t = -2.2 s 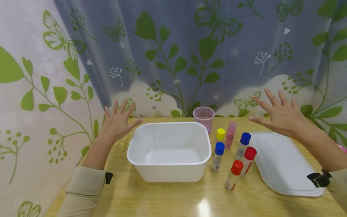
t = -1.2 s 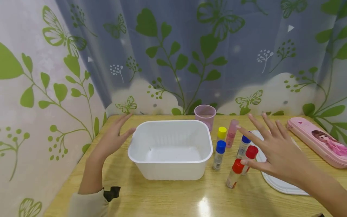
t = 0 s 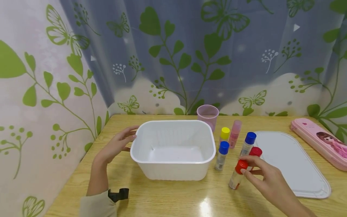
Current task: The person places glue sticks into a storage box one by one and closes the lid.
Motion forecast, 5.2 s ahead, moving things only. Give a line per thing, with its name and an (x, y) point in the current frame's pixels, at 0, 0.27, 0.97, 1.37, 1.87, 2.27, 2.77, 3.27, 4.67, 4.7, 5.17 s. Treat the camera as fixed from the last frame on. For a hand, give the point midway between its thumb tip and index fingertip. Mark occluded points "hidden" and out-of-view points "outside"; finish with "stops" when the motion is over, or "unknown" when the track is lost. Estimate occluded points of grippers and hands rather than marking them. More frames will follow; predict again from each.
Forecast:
glue stick with orange-red cap: (237, 175) (238, 172) (230, 137) (208, 124) (179, 129) (167, 137) (158, 145) (154, 150) (153, 159) stops
right hand: (237, 162) (237, 157) (230, 120) (208, 107) (176, 114) (163, 123) (154, 132) (151, 139) (152, 147) (152, 146) (180, 131)

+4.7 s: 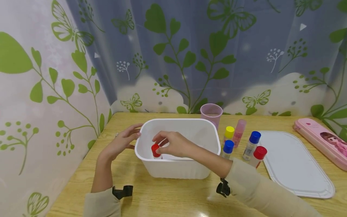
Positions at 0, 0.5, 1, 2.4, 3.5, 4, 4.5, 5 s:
glue stick with crimson cap: (256, 160) (256, 160) (256, 160) (256, 157) (227, 125) (200, 126) (183, 134) (177, 143)
right hand: (157, 144) (186, 130) (241, 135) (254, 144) (225, 112) (197, 114) (180, 123) (175, 133)

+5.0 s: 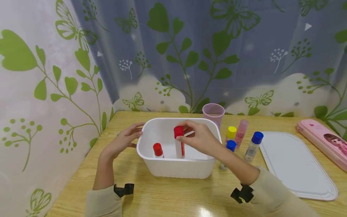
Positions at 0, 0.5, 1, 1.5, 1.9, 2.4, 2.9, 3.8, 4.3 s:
glue stick with crimson cap: (179, 142) (179, 150) (178, 155) stops
right hand: (177, 132) (176, 142) (176, 148) (177, 148) (177, 149) (176, 149) (192, 134) (225, 143) (228, 143)

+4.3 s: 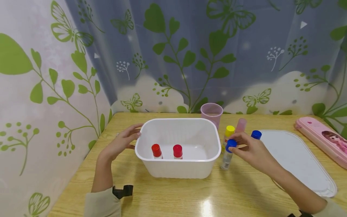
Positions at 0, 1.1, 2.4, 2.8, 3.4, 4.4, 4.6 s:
glue stick with blue cap: (228, 154) (234, 117) (198, 146) (198, 152) (198, 155) stops
right hand: (226, 142) (235, 101) (195, 135) (195, 142) (195, 147) (196, 145) (205, 137)

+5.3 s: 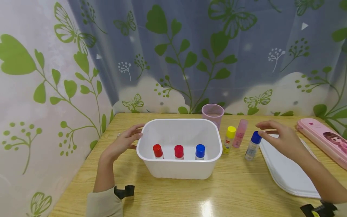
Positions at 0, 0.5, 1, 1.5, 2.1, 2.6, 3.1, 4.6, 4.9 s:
glue stick with blue cap: (253, 145) (253, 146) (254, 146) (251, 137) (241, 122) (222, 114) (199, 116) (161, 130) (160, 133)
right hand: (252, 128) (251, 131) (250, 134) (250, 123) (241, 107) (221, 99) (198, 102) (157, 118) (157, 120)

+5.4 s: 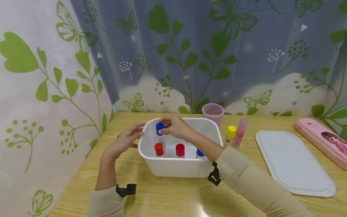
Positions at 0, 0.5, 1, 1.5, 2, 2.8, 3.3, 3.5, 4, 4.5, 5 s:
glue stick with yellow cap: (229, 139) (229, 139) (229, 139) (229, 139) (229, 139) (229, 139) (229, 139) (229, 139) (233, 133) (238, 113) (220, 106)
right hand: (159, 127) (159, 132) (159, 132) (159, 132) (166, 126) (229, 118) (226, 127) (226, 128) (230, 121) (236, 100) (218, 91)

